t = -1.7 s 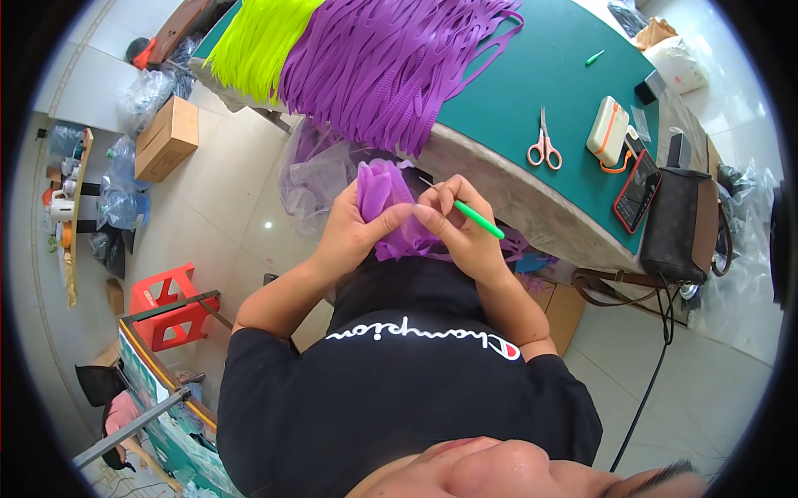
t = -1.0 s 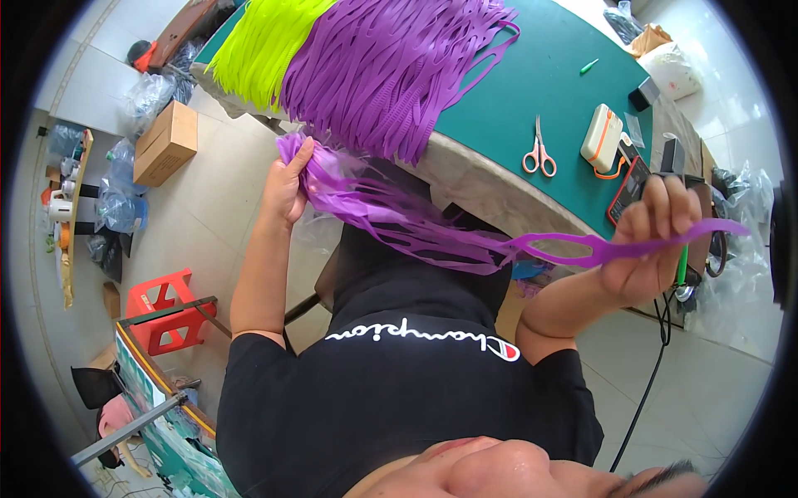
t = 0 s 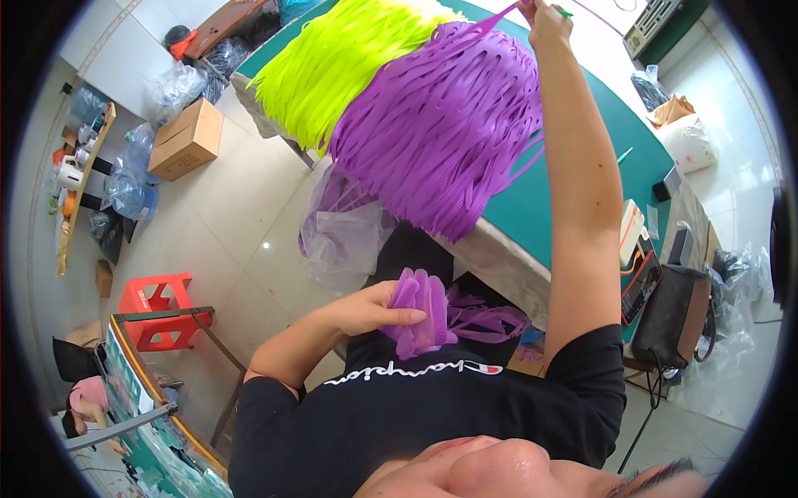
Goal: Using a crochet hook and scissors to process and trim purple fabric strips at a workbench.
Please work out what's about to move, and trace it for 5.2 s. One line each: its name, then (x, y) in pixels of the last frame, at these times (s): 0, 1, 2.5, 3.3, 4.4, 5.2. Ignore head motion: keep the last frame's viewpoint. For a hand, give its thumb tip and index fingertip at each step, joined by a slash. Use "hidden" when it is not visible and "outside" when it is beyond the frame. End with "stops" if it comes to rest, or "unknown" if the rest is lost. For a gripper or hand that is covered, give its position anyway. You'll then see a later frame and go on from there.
green-handled hook tool: (561, 11) (500, 313) (534, 280) (505, 343) (507, 360) (505, 361)
bunch of purple strips: (421, 311) (428, 286) (428, 317) (439, 301) (437, 310) (434, 308)
left hand: (421, 320)/(438, 308) (436, 280)/(442, 276) (427, 318)/(431, 305) (451, 285)/(451, 290) (448, 292)/(444, 293) (447, 296)/(446, 287)
right hand: outside (470, 296)/(470, 288) (503, 268)/(503, 267) (474, 316)/(483, 313) (480, 333)/(485, 331) (472, 335)/(484, 333)

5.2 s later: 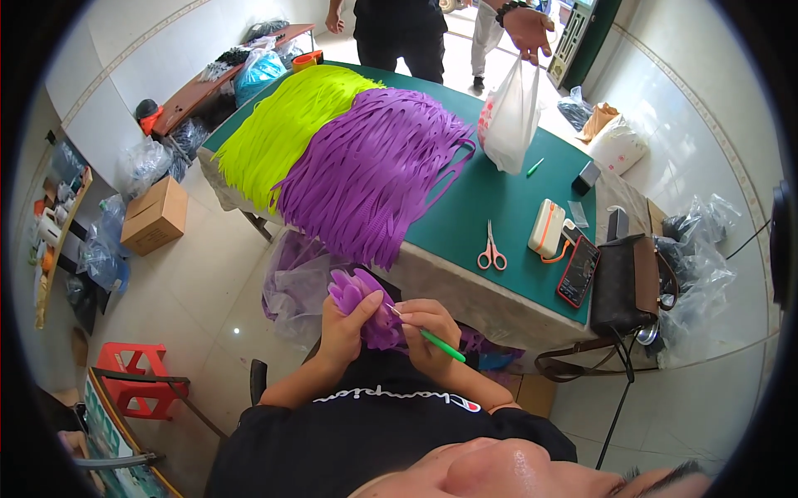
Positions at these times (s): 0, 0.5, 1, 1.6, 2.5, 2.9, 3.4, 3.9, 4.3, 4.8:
green-handled hook tool: (436, 341) (435, 340) (432, 338) (431, 337) (427, 337) (430, 339) (427, 339) (435, 342) (425, 342) (420, 344)

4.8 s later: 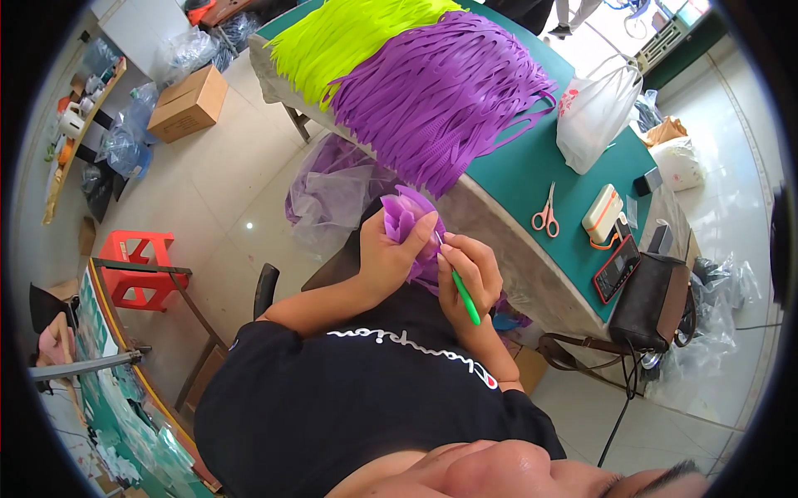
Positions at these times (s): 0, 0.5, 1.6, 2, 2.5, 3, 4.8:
green-handled hook tool: (463, 291) (497, 256) (737, 230) (727, 59) outside (547, 43) (504, 253)
bunch of purple strips: (413, 228) (420, 218) (381, 239) (412, 301) (411, 275) (418, 234) (445, 236)
purple slotted strip: hidden hidden (646, 207) (591, 100) (484, 32) (491, 86) hidden
left hand: (430, 216)/(428, 223) (438, 212)/(436, 212) (401, 237)/(400, 242) (447, 304)/(437, 306) (441, 269)/(441, 273) (430, 213)/(442, 217) (440, 243)/(456, 229)
right hand: (440, 252)/(448, 248) (467, 230)/(469, 228) (716, 168)/(719, 170) outside outside (532, 30)/(538, 38) (488, 229)/(482, 218)

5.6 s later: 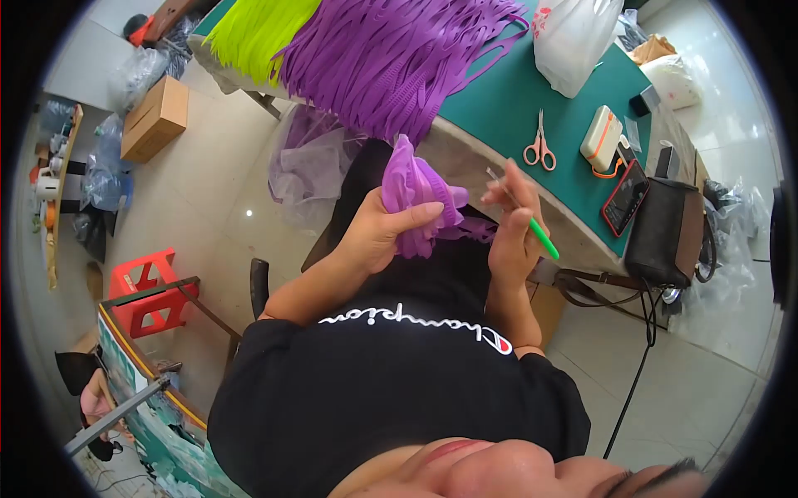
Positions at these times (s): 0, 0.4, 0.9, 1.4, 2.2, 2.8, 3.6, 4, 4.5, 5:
green-handled hook tool: (536, 230) (509, 237) (499, 247) (531, 230) (505, 236) (506, 230) (682, 278) (534, 244) (476, 280) (463, 289)
bunch of purple strips: (419, 199) (410, 205) (411, 200) (398, 197) (406, 201) (402, 201) (426, 232) (413, 217) (401, 206) (398, 206)
left hand: (438, 205)/(441, 197) (431, 208)/(435, 199) (433, 210)/(433, 199) (408, 189)/(408, 181) (430, 211)/(428, 187) (427, 209)/(421, 183) (412, 246)/(422, 238) (434, 209)/(436, 212) (424, 199)/(423, 203) (423, 201)/(423, 205)
right hand: (516, 205)/(505, 170) (474, 223)/(472, 215) (469, 218)/(472, 209) (499, 212)/(492, 201) (466, 219)/(462, 210) (467, 216)/(461, 209) (698, 224)/(697, 208) (485, 213)/(488, 204) (440, 240)/(446, 232) (437, 242)/(440, 233)

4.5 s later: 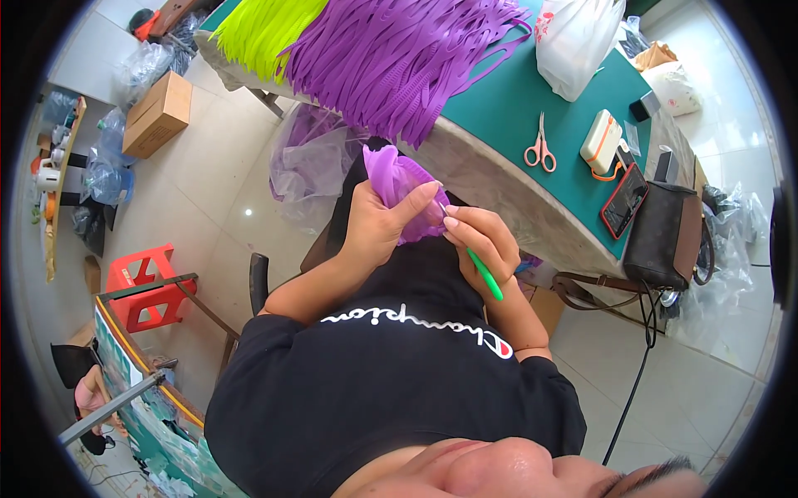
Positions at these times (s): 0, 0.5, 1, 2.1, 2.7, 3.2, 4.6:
green-handled hook tool: (480, 268) (467, 277) (491, 228) (658, 51) outside (595, 222) (520, 233)
bunch of purple strips: (407, 193) (404, 193) (414, 192) (402, 229) (405, 196) (432, 214) (438, 195)
purple slotted strip: hidden hidden hidden (531, 22) (442, 12) hidden hidden
left hand: (430, 186)/(429, 191) (429, 188)/(428, 193) (434, 191)/(437, 187) (406, 252)/(403, 257) (408, 220)/(421, 218) (433, 219)/(443, 232) (457, 201)/(459, 185)
right hand: (445, 228)/(451, 219) (442, 230)/(446, 220) (456, 205)/(469, 202) outside outside (576, 183)/(551, 181) (482, 216)/(484, 211)

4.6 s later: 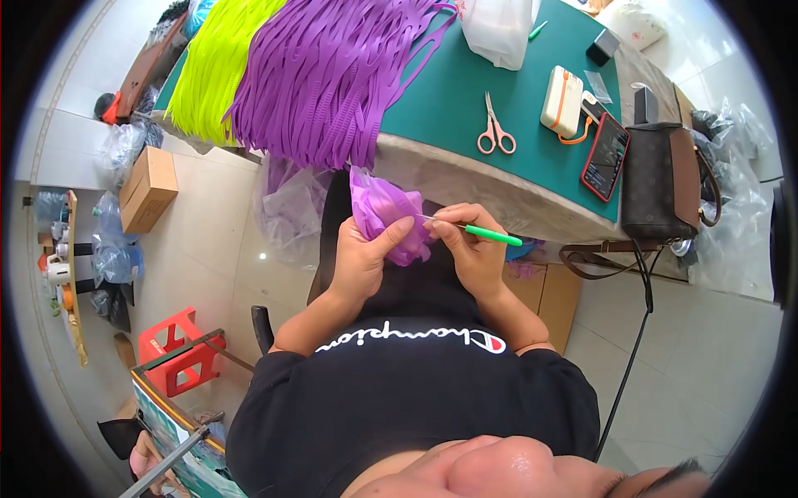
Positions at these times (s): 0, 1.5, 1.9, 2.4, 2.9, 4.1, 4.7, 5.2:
green-handled hook tool: (484, 233) (455, 277) (447, 278) (466, 234) (653, 256) outside (494, 230) (491, 233)
bunch of purple strips: (389, 218) (383, 220) (381, 221) (382, 216) (388, 211) (397, 257) (395, 219) (394, 210)
purple slotted strip: hidden hidden hidden hidden (575, 264) (354, 34) hidden hidden
left hand: (408, 218)/(410, 200) (399, 212)/(400, 209) (399, 213)/(400, 215) (399, 218)/(398, 212) (369, 199)/(370, 187) (403, 230)/(411, 249) (408, 219)/(418, 194) (413, 217)/(409, 191)
right hand: (438, 227)/(441, 220) (422, 244)/(421, 233) (419, 246)/(420, 233) (423, 228)/(437, 224) (633, 250)/(637, 231) outside (454, 218)/(456, 211) (452, 222)/(453, 216)

